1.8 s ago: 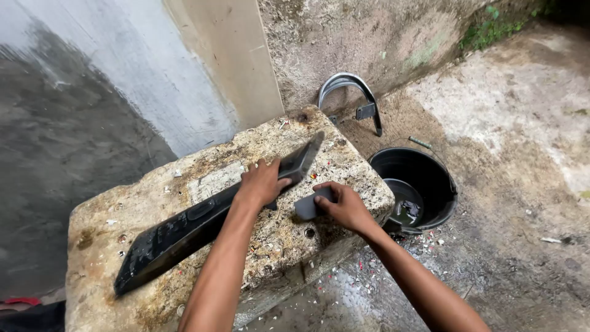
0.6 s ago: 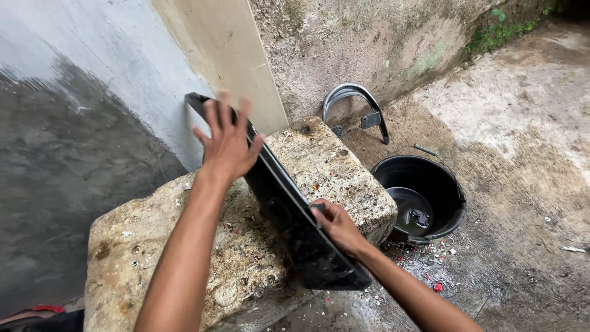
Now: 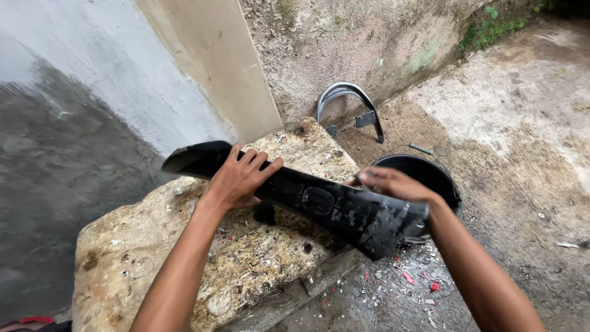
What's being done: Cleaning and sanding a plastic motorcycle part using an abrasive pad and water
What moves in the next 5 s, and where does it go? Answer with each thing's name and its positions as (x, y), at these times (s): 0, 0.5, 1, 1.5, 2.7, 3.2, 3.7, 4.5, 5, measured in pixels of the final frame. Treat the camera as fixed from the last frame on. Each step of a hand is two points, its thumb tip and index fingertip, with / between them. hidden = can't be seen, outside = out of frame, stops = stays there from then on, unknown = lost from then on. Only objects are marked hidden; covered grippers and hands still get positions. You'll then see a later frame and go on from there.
long black plastic motorcycle panel: (300, 194) (286, 172) (285, 170) (278, 173) (278, 183) (289, 169) (297, 158) (301, 167) (304, 174)
dark grey sandpaper piece: (368, 186) (413, 173) (371, 185) hidden hidden (409, 159) (391, 208) (295, 132) (329, 119)
left hand: (254, 195)/(280, 157) (284, 191)/(285, 148) (296, 194)/(275, 149) (294, 195)/(267, 153) (253, 210)/(239, 178) (251, 184)/(246, 179) (256, 165)/(252, 168) (280, 172)/(275, 184) (272, 189)/(268, 181)
right hand: (363, 175)/(355, 175) (419, 170)/(424, 173) (373, 179)/(371, 180) (382, 190)/(382, 194) (272, 177)/(263, 159) (424, 156)/(419, 171) (394, 182)/(383, 186) (302, 116)/(303, 132) (340, 122)/(335, 113)

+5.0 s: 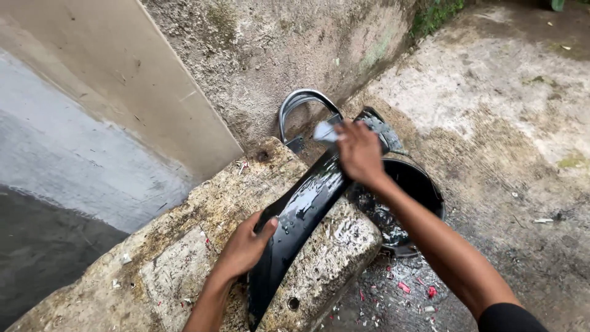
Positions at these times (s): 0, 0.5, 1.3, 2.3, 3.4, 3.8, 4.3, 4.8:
long black plastic motorcycle panel: (309, 198) (286, 203) (238, 292) (224, 300) (182, 319) outside outside outside
dark grey sandpaper piece: (329, 133) (266, 189) (285, 206) (277, 246) (194, 287) (190, 316) outside (272, 255)
left hand: (276, 223)/(267, 211) (244, 232)/(249, 243) (176, 328)/(191, 309) outside/(171, 306) outside outside outside outside
right hand: (342, 135)/(336, 126) (276, 194)/(278, 165) (296, 214)/(293, 195) (277, 247)/(290, 230) (191, 288)/(196, 284) (177, 323)/(178, 315) outside (265, 266)/(276, 238)

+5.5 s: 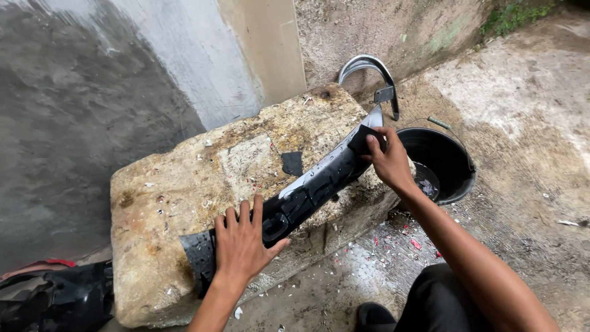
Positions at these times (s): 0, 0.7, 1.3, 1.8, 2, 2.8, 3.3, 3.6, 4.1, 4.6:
long black plastic motorcycle panel: (300, 198) (294, 204) (268, 210) (266, 212) stops
dark grey sandpaper piece: (366, 140) (333, 165) (314, 171) (345, 139) (327, 158) (328, 163) (324, 175) (328, 168) (325, 172) (309, 189)
left hand: (291, 239)/(254, 190) (290, 233)/(255, 205) (283, 231)/(268, 180) (275, 232)/(267, 182) (285, 223)/(270, 183) (290, 229)/(279, 187) stops
right hand: (368, 138)/(371, 132) (328, 175)/(329, 156) (305, 185)/(310, 164) (346, 141)/(341, 124) (331, 165)/(314, 150) (332, 169)/(317, 158) (333, 180)/(310, 172) (333, 169)/(315, 163) (334, 176)/(311, 165) (321, 194)/(295, 190)

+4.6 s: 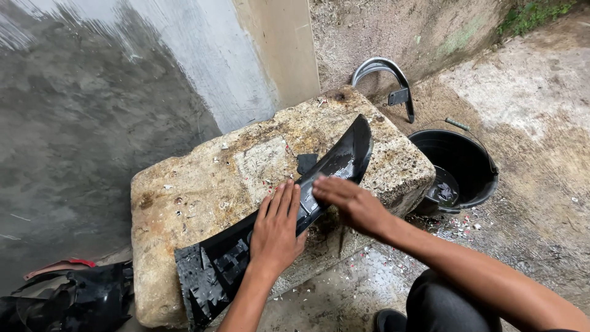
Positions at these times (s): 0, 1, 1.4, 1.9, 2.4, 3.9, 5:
dark grey sandpaper piece: (325, 191) (331, 185) (327, 191) (327, 191) (325, 193) (324, 191) (341, 170)
right hand: (337, 196)/(312, 192) (334, 196)/(314, 188) (342, 196)/(315, 193) (335, 196)/(314, 195) (335, 200)/(314, 197) (328, 204)/(311, 194) (351, 175)/(329, 165)

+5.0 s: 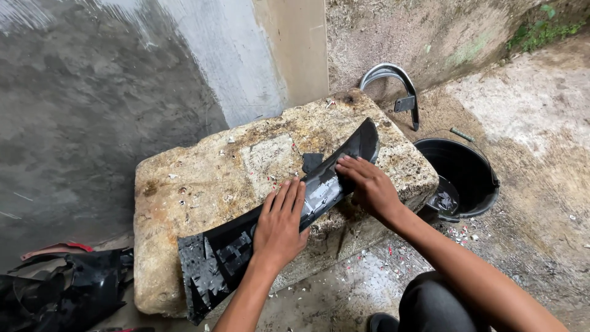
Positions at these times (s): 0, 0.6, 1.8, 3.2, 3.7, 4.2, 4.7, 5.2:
dark grey sandpaper piece: (347, 172) (341, 180) (343, 177) (347, 171) (347, 168) (345, 173) (340, 181) (333, 190)
right hand: (357, 176)/(335, 166) (347, 186)/(328, 177) (354, 182)/(331, 174) (356, 174)/(337, 167) (361, 176)/(339, 166) (358, 181)/(333, 170) (342, 182)/(327, 178) (345, 197)/(322, 192)

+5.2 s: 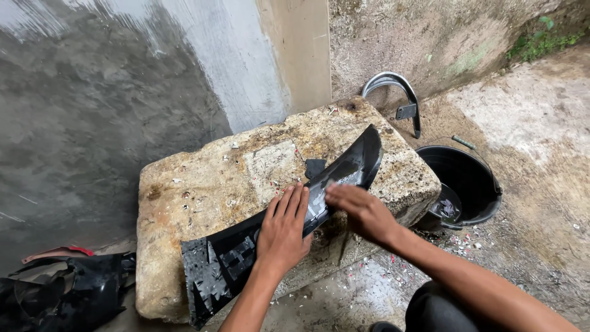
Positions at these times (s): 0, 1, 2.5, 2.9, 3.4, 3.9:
right hand: (348, 204)/(326, 199) (341, 200)/(324, 196) (322, 216)/(323, 197) (326, 207)/(327, 187) (331, 215)/(331, 192) (330, 206)/(329, 190)

